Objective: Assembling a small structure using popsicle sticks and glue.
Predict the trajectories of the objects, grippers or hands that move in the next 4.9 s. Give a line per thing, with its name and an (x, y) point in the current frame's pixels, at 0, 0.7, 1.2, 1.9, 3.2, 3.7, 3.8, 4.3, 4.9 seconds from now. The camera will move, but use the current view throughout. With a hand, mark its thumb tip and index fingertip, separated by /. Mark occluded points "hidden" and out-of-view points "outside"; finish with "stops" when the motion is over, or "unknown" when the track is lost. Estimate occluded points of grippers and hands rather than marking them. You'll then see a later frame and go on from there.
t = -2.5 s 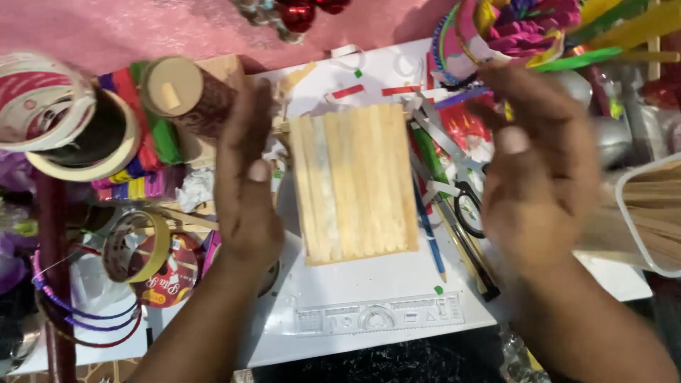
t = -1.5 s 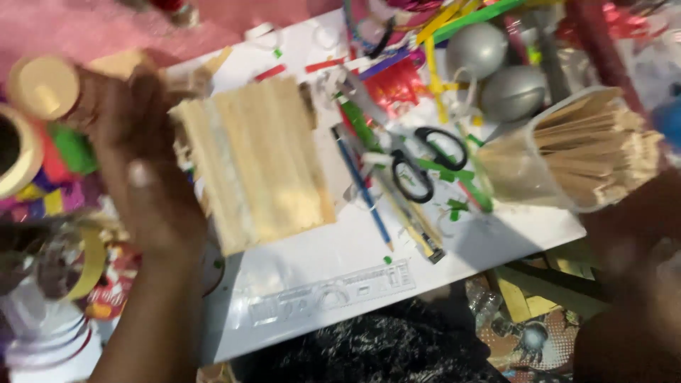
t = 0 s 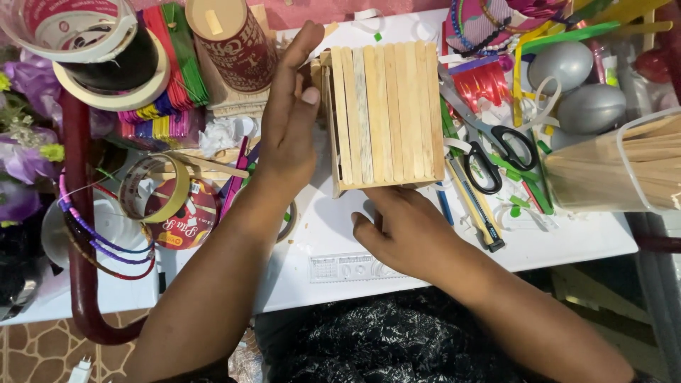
plain wooden popsicle stick: hidden (363, 203) (350, 208) (376, 201) (318, 226) (318, 106) (320, 105) (319, 94) (322, 112)
left hand: (311, 91)/(309, 29) (300, 89)/(293, 24) (288, 126)/(270, 43) (215, 260)/(242, 221) (308, 235)/(304, 221) (311, 94)/(308, 84) (312, 93)/(310, 84) (308, 130)/(308, 107) (315, 148)/(313, 143)
right hand: (359, 221)/(351, 192) (376, 271)/(367, 215) (356, 267)/(338, 244) (346, 249)/(347, 258) (358, 379)/(343, 358) (317, 23)/(295, 16) (317, 34)/(296, 28) (310, 24)/(303, 17) (319, 43)/(308, 45)

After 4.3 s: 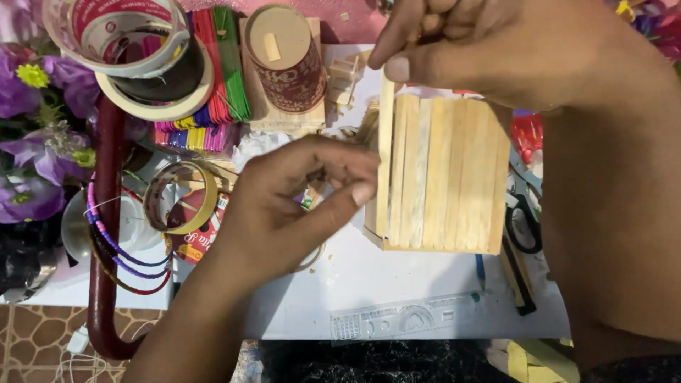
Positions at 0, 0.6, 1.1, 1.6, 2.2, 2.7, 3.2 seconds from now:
plain wooden popsicle stick: (385, 152) (382, 166) (383, 168) (386, 168) stops
left hand: (368, 191)/(373, 168) (370, 208)/(369, 202) (373, 211)/(369, 204) (375, 213)/(373, 205) (376, 213)/(375, 199) (377, 213)/(374, 204) (388, 269)/(346, 223)
right hand: (387, 73)/(379, 62) (387, 87)/(375, 86) (391, 88)/(376, 88) (390, 85)/(382, 89) (396, 91)/(382, 97) stops

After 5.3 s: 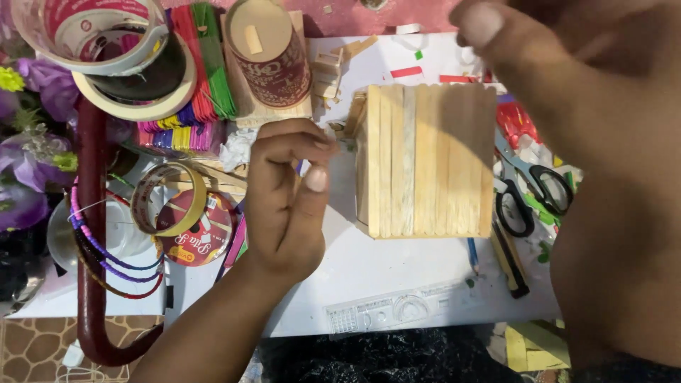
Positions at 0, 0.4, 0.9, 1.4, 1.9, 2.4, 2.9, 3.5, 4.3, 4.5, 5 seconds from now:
left hand: (313, 169)/(318, 155) (325, 160)/(315, 85) (348, 141)/(340, 70) (359, 144)/(351, 75) (359, 150)/(355, 84) (359, 151)/(354, 84) (362, 152)/(360, 86) (368, 154)/(359, 87) (362, 180)/(343, 86) (369, 179)/(345, 90) (371, 181)/(342, 92)
right hand: (492, 17)/outside (632, 121)/(614, 97) (528, 139)/(523, 83) (515, 143)/(511, 84) (514, 145)/(511, 87) (511, 146)/(509, 87) (508, 146)/(510, 87) (508, 147)/(510, 87) stops

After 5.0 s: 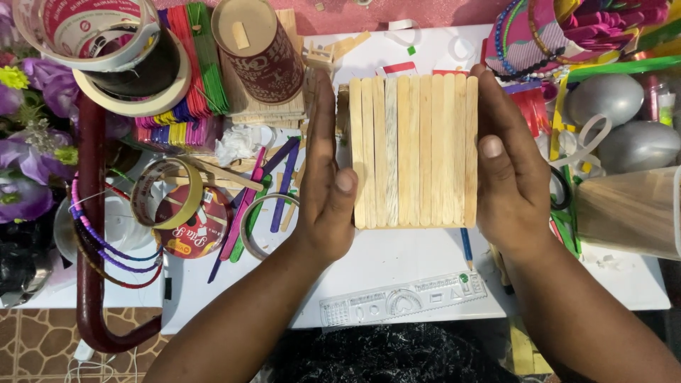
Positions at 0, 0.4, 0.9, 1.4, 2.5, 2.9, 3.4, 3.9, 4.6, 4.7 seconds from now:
left hand: (345, 173)/(321, 87) (355, 166)/(327, 84) (345, 162)/(333, 85) (349, 172)/(333, 90) (349, 208)/(386, 117) (402, 240)/(431, 139) (349, 218)/(393, 114) (321, 152)/(320, 72) (333, 156)/(336, 78) (334, 156)/(336, 79)
right hand: (488, 143)/(490, 83) (488, 143)/(487, 82) (488, 143)/(488, 82) (487, 142)/(488, 83) (517, 152)/(497, 91) (531, 155)/(486, 98) (535, 160)/(493, 97) (502, 149)/(496, 83) (494, 148)/(487, 81) (494, 147)/(487, 82)

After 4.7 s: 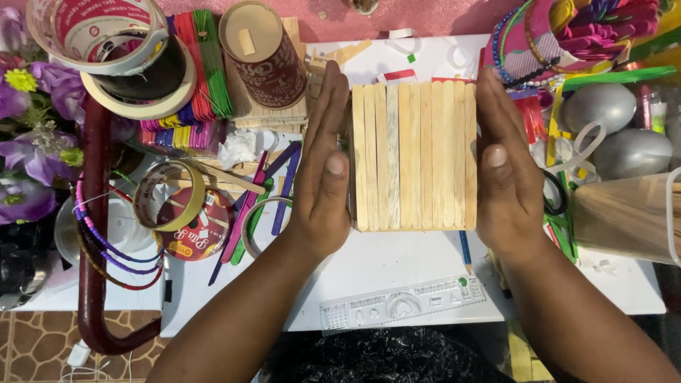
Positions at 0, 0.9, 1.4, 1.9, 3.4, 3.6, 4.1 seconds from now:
left hand: (339, 158)/(341, 84) (341, 159)/(343, 85) (339, 190)/(384, 118) (303, 204)/(304, 154) (300, 186)/(297, 183) (311, 199)/(305, 200) (321, 218)/(311, 211)
right hand: (493, 151)/(486, 89) (495, 152)/(485, 91) (532, 154)/(499, 93) (502, 130)/(513, 78) (581, 67)/(522, 55) outside/(461, 21) (421, 31)/(398, 42)

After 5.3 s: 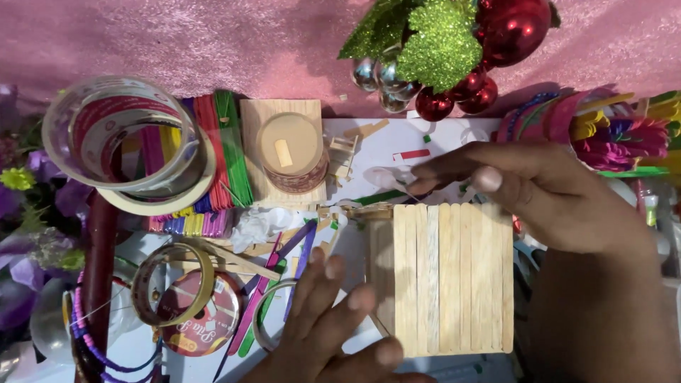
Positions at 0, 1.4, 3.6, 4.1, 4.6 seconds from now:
left hand: outside/(392, 347) (445, 363)/(369, 312) (284, 325)/(279, 328) (285, 266)/(282, 245) (266, 268)/(272, 263)
right hand: (479, 178)/(420, 181) (509, 187)/(414, 162) (550, 355)/(539, 334) unknown

